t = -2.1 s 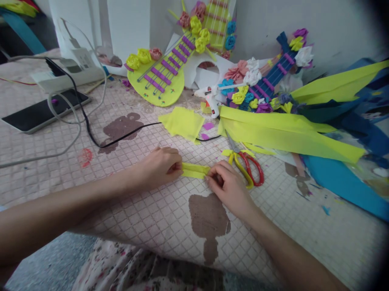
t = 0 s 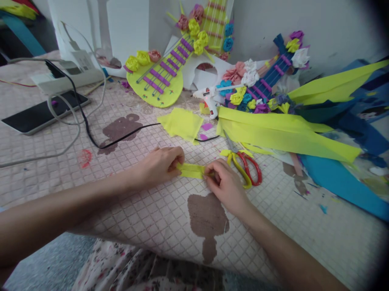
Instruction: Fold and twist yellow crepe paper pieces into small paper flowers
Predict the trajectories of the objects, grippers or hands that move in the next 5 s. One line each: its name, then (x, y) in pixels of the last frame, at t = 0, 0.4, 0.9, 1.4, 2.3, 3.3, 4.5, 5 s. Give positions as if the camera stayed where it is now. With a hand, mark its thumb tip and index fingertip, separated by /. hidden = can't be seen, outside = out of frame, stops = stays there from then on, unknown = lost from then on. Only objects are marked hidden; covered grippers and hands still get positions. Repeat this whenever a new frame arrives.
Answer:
left hand: (175, 170)/(178, 165) (179, 170)/(179, 171) (180, 167)/(181, 168) (181, 168)/(180, 169) (180, 168)/(181, 168) (179, 173)/(176, 174) (177, 171)/(174, 173) (178, 171)/(184, 171)

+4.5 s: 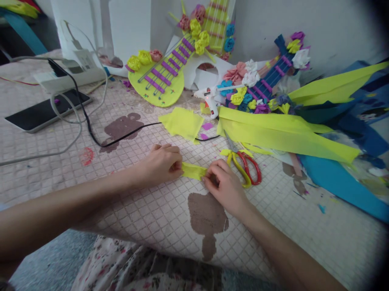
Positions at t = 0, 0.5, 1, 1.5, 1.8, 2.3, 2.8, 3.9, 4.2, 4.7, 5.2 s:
left hand: (178, 170)/(174, 172) (179, 170)/(185, 170) (182, 178)/(182, 170) (177, 169)/(187, 168) (187, 172)/(187, 175) (182, 170)/(185, 170) (182, 166)/(180, 169) (179, 161)/(174, 164) (179, 161)/(175, 161) (187, 148)/(186, 150) (192, 168)/(188, 169)
right hand: (206, 178)/(209, 181) (208, 178)/(203, 173) (205, 180)/(202, 177) (207, 179)/(204, 177) (208, 179)/(204, 177) (210, 178)/(207, 179) (208, 177)/(208, 177) (208, 169)/(209, 172) (208, 169)/(209, 170) (208, 169)/(209, 172) (205, 172)/(206, 168)

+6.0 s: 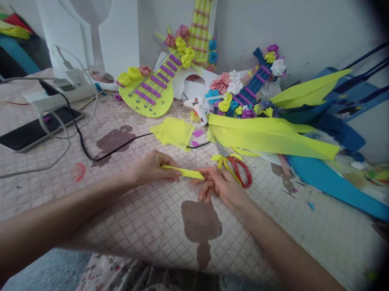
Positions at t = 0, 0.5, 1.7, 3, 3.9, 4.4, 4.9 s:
yellow crepe paper piece: (187, 172) (186, 176) (188, 172) (227, 155) (216, 157) stops
red and yellow scissors: (232, 165) (232, 165) (232, 165) (257, 150) (225, 167) (232, 163) (232, 163)
left hand: (183, 175)/(178, 179) (184, 179)/(181, 181) (180, 165)/(178, 169) (217, 151)/(216, 155) (206, 156)/(206, 156) (170, 145)/(173, 145) (177, 142)/(179, 145)
right hand: (207, 168)/(193, 173) (193, 183)/(191, 176) (205, 174)/(200, 177) (254, 158)/(269, 155) (227, 172)/(234, 169) (198, 197)/(199, 201) (197, 193)/(197, 198)

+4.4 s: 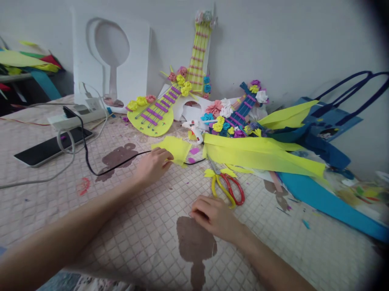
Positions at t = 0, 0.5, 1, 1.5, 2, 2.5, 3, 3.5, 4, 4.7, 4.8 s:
yellow crepe paper piece: (179, 150) (180, 150) (190, 170) (193, 183) (193, 184) (193, 189) (203, 180) (205, 180) (197, 184) (186, 193) (186, 193)
left hand: (169, 162)/(172, 162) (176, 159)/(177, 162) (186, 186)/(187, 187) (182, 199)/(190, 201) (179, 195)/(190, 196) (184, 197)/(184, 200) (182, 179)/(178, 185) (182, 186)/(187, 180) (180, 180)/(185, 160) (174, 197)/(182, 202) (174, 198)/(181, 205)
right hand: (194, 213)/(195, 217) (193, 209)/(193, 214) (198, 201)/(200, 182) (198, 203)/(195, 205) (202, 202)/(197, 202) (201, 207)/(197, 208) (217, 188)/(216, 184) (217, 191)/(218, 188) (213, 198)/(212, 195) (197, 208)/(193, 210) (198, 208)/(191, 206)

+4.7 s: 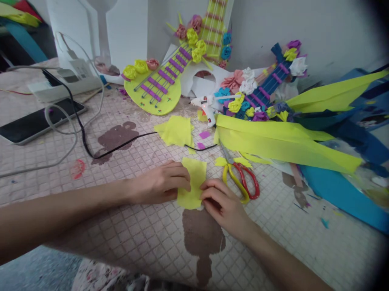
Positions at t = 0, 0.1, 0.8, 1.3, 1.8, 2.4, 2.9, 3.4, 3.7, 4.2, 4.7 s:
left hand: (180, 187)/(189, 194) (179, 189)/(187, 196) (184, 197)/(182, 200) (182, 193)/(181, 194) (181, 196)/(179, 200) (181, 193)/(180, 196) (182, 192)/(179, 194) (183, 193)/(180, 194) (184, 194)/(185, 195) (184, 197)/(185, 195) (184, 214)/(185, 194)
right hand: (206, 200)/(201, 203) (206, 200)/(199, 198) (199, 201)/(198, 203) (197, 200)/(199, 202) (198, 201)/(201, 205) (197, 197)/(199, 201) (196, 197)/(199, 201) (196, 197)/(197, 197) (196, 197)/(194, 199) (196, 199)/(194, 199) (190, 210)/(192, 198)

